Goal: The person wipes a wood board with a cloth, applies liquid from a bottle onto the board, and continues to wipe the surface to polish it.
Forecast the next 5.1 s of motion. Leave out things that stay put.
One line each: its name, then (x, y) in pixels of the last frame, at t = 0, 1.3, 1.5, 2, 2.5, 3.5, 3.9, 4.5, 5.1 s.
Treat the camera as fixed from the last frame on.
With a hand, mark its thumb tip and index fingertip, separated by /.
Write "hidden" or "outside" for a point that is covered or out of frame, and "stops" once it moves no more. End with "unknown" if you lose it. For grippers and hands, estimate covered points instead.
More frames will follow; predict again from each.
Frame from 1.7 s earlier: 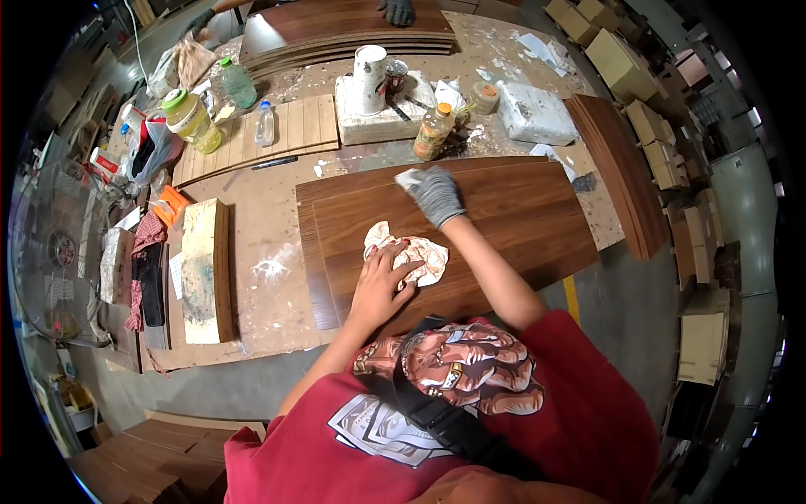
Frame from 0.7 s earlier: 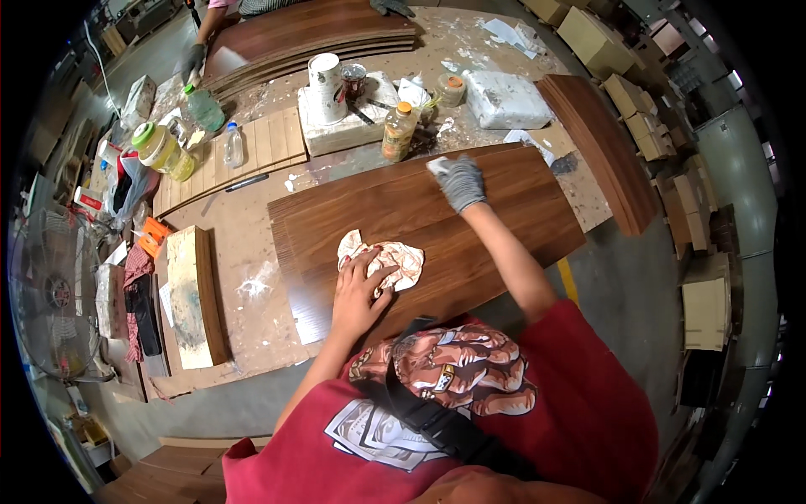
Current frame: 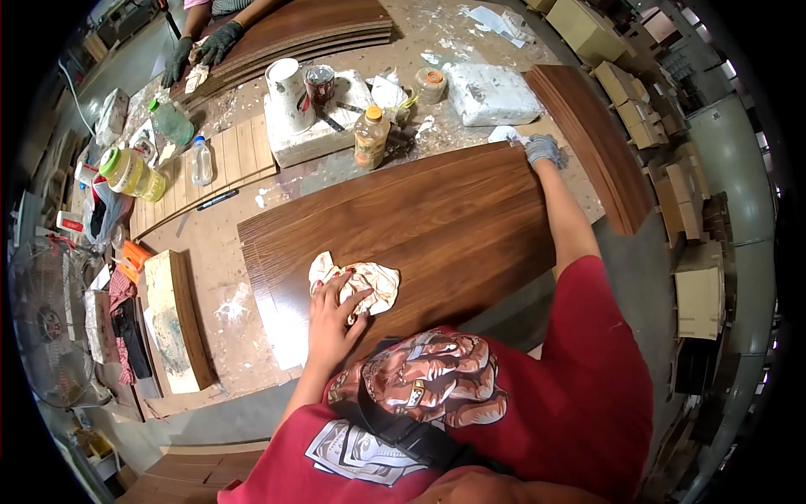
crumpled stained white cloth: (359, 282) (356, 283) (357, 284) (358, 284) (350, 297) (356, 285) stops
small white sanding block: (524, 141) (464, 156) (413, 172) (288, 219) (258, 232) (508, 140) (516, 146) (571, 227) (545, 182)
right hand: (519, 140)/(525, 138) (460, 156)/(469, 149) (407, 171)/(417, 172) (286, 222)/(296, 217) (262, 236)/(266, 217) (509, 145)/(516, 140) (524, 150)/(525, 149) (570, 226)/(573, 226) (550, 186)/(552, 179)

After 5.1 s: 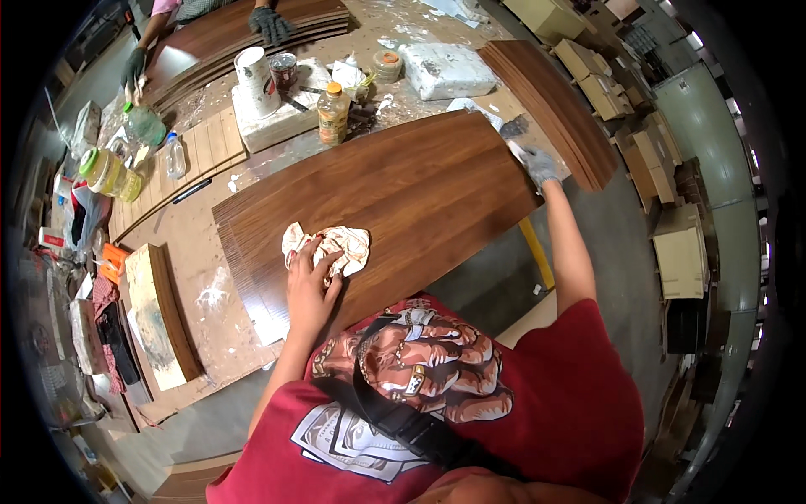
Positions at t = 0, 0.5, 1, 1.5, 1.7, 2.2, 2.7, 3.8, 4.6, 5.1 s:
crumpled stained white cloth: (330, 248) (331, 254) (331, 250) (329, 251) (327, 256) (336, 265) (337, 241) (305, 258) (303, 260) (315, 240)
small white sanding block: (516, 150) (482, 112) (405, 136) (277, 190) (236, 213) (222, 246) (275, 304) (525, 142) (508, 168) hidden
dark brown wood board: (384, 212) (384, 212) (384, 212) (375, 220) (371, 221) (362, 221) (362, 221) (405, 212) (377, 223) (377, 223)
left hand: (336, 276)/(337, 254) (335, 283)/(337, 261) (337, 279)/(338, 257) (341, 275)/(339, 256) (341, 274)/(339, 254) (345, 272)/(333, 249) (352, 266)/(346, 248) (311, 282)/(311, 265) (306, 269)/(309, 253) (264, 267)/(256, 250)
right hand: (522, 153)/(523, 147) (479, 111)/(491, 109) (401, 136)/(413, 133) (288, 190)/(291, 183) (252, 211)/(252, 200) (249, 235)/(245, 227) (291, 304)/(285, 293) (531, 144)/(528, 141) (413, 134)/(411, 120) (325, 258)/(325, 233)

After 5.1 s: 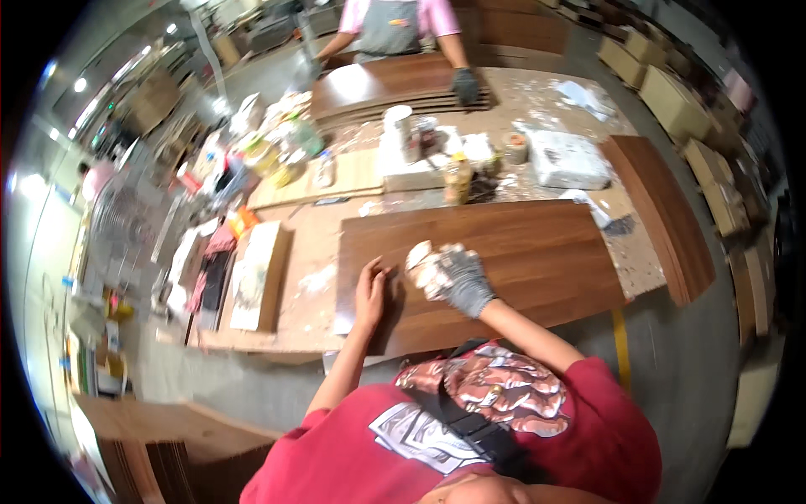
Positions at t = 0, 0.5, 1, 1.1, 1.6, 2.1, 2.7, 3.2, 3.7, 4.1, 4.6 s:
crumpled stained white cloth: (431, 268) (479, 245) (479, 243) (480, 242) (478, 243) (477, 243) (476, 242) (482, 241) (480, 241) stops
left hand: (381, 274)/(379, 260) (394, 276)/(397, 268) (393, 275)/(399, 271) (392, 274)/(400, 270) (389, 275)/(398, 272) (388, 275)/(397, 273) (387, 275)/(397, 273) (392, 277)/(401, 276) (386, 277)/(396, 275) (379, 277)/(380, 267) (377, 281)/(358, 264)
right hand: (434, 286)/(441, 266) (478, 256)/(488, 232) (478, 255)/(488, 233) (478, 254)/(488, 233) (477, 255)/(488, 234) (476, 255)/(487, 234) (475, 255)/(485, 233) (481, 254)/(491, 236) (479, 254)/(488, 233) (477, 260)/(483, 237) (471, 258)/(474, 229)

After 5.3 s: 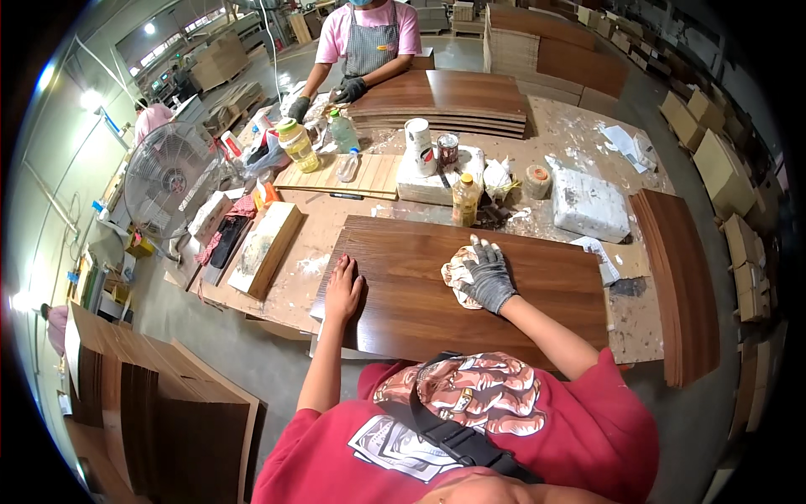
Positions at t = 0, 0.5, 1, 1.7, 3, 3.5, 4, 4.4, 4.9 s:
crumpled stained white cloth: (462, 275) (466, 272) (468, 274) (474, 268) (465, 183) (471, 182) (491, 169) (489, 224) (464, 226)
plastic bottle with orange label and yellow cap: (465, 200) (465, 200) (465, 200) (465, 200) (460, 203) (472, 209) (458, 187) (493, 180) (432, 252)
right hand: (459, 282)/(468, 256) (462, 275)/(460, 253) (463, 269)/(456, 252) (464, 273)/(461, 252) (462, 168)/(463, 149) (466, 188)/(471, 169) (492, 160)/(496, 151) (474, 207)/(477, 185) (456, 215)/(461, 203)

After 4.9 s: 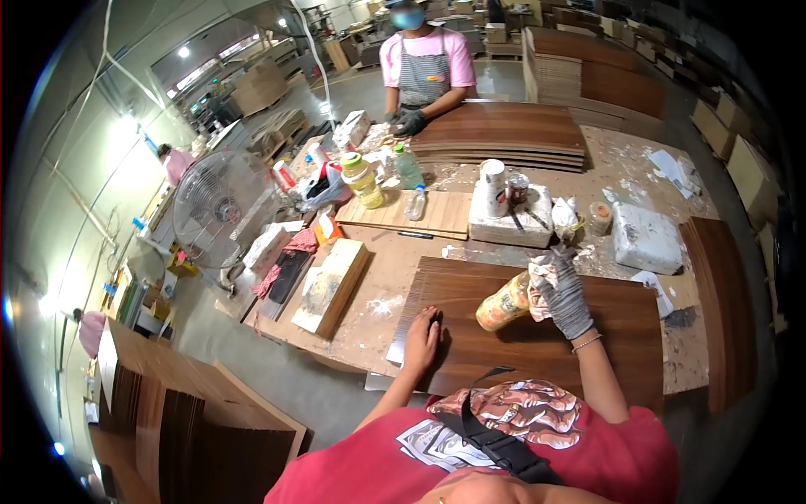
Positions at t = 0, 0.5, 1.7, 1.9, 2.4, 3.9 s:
crumpled stained white cloth: (543, 285) (602, 329) (624, 303) (606, 294) (596, 296) (434, 280)
plastic bottle with orange label and yellow cap: (506, 301) (590, 288) (476, 295) (475, 298) (413, 330) (417, 347)
left hand: (433, 325)/(432, 311) (443, 314)/(457, 303) (490, 324)/(478, 299) (494, 324)/(483, 300) (438, 352)/(420, 333) (438, 361)/(418, 345)
right hand: (536, 275)/(540, 262) (601, 303)/(597, 287) (602, 302)/(604, 300) (602, 287)/(605, 287) (591, 282)/(591, 281) (425, 272)/(428, 267)

